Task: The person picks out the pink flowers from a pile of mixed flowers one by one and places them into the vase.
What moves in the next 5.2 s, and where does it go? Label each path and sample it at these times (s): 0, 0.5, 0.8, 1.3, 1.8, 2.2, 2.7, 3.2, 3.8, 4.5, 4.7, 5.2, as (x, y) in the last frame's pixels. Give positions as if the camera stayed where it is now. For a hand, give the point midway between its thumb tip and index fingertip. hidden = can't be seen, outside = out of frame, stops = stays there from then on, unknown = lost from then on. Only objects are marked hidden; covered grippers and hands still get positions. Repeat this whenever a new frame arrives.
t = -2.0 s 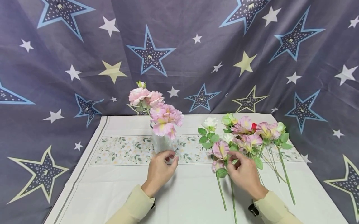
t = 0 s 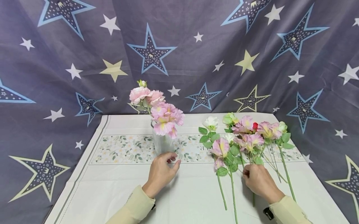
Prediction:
pink artificial flower stem: (220, 148) (220, 140) (221, 134) (220, 127) (220, 124) (217, 125) (210, 127) (205, 130) (202, 131) (200, 134) (197, 133) (189, 128)
left hand: (175, 159) (175, 160) (176, 160) (178, 161) (181, 161) (185, 159) (193, 157) (197, 156) (197, 157) (195, 157) (193, 155) (182, 150)
right hand: (238, 176) (233, 170) (229, 165) (221, 161) (216, 160) (211, 160) (204, 162) (199, 164) (197, 166) (195, 167) (195, 167) (200, 164)

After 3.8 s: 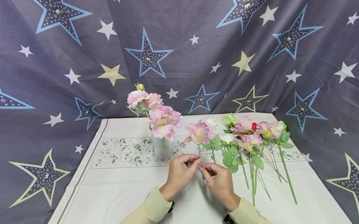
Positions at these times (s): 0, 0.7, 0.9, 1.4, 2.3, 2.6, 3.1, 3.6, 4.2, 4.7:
pink artificial flower stem: (200, 133) (198, 135) (195, 135) (186, 129) (145, 104) (137, 100) (130, 97) (140, 100) (147, 106) (150, 114)
left hand: (196, 158) (193, 158) (191, 156) (180, 152) (145, 128) (137, 121) (133, 116) (142, 118) (147, 125) (146, 130)
right hand: (196, 167) (193, 168) (194, 168) (199, 165) (202, 163) stops

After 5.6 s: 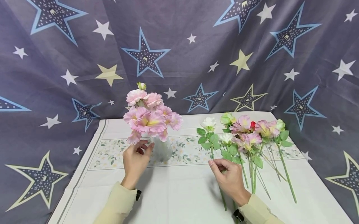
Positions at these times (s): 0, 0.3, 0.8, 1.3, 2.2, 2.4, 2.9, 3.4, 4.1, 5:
pink artificial flower stem: (247, 141) (247, 141) (247, 141) (247, 141) (247, 141) (247, 141) (247, 141) (246, 140) (244, 130) (237, 123)
left hand: (147, 143) (151, 148) (160, 154) (169, 159) (175, 161) (175, 162) (175, 162) (175, 162) (176, 162) (179, 159)
right hand: (205, 161) (207, 160) (213, 157) (220, 156) (247, 158) (250, 163) (254, 175) (256, 175) (247, 165) (232, 159)

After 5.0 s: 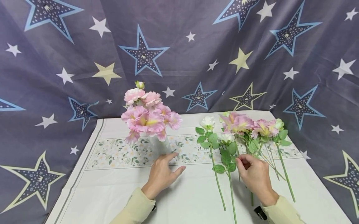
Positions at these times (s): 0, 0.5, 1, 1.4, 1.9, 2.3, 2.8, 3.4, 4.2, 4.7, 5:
pink artificial flower stem: (236, 123) (229, 125) (221, 127) (215, 130) (209, 132) (204, 134) (200, 135) (193, 137) (162, 130) (148, 124) (142, 121)
left hand: (178, 159) (180, 158) (182, 157) (186, 156) (192, 154) (197, 152) (197, 151) (191, 150) (161, 147) (149, 139) (143, 136)
right hand: (231, 158) (223, 159) (215, 159) (209, 160) (203, 162) (199, 162) (195, 164) (194, 164) (195, 162) stops

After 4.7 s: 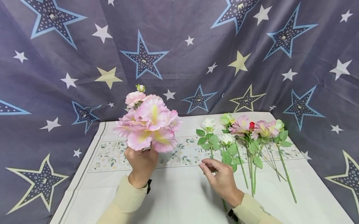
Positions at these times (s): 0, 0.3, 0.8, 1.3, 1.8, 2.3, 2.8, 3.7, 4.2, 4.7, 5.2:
pink artificial flower stem: (149, 126) (142, 123) (141, 122) (148, 122) (151, 121) (154, 121) (155, 123) stops
left hand: (149, 140) (143, 137) (142, 136) (143, 139) (145, 139) (149, 137) (150, 134) (159, 142) (169, 150) (177, 157) (178, 160)
right hand: (196, 163) (196, 163) (196, 163) (197, 163) (197, 163) (198, 163) (198, 162) (201, 160) (204, 159) (210, 158) (217, 156)

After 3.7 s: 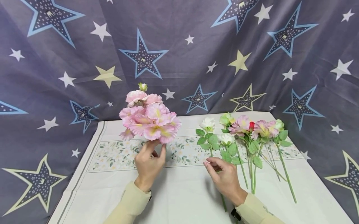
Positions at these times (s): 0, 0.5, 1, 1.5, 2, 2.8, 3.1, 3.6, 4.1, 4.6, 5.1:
pink artificial flower stem: (241, 125) (241, 125) (241, 125) (241, 125) (241, 125) (241, 125) (241, 125) (241, 125) (240, 125) (240, 119) (239, 112)
left hand: (158, 142) (169, 151) (177, 157) (178, 160) (176, 161) (174, 162) (173, 162) (171, 162) (172, 162) stops
right hand: (201, 161) (204, 160) (210, 158) (217, 157) (228, 151) (250, 143) (254, 145) (258, 155) (259, 157) (254, 150) (250, 146)

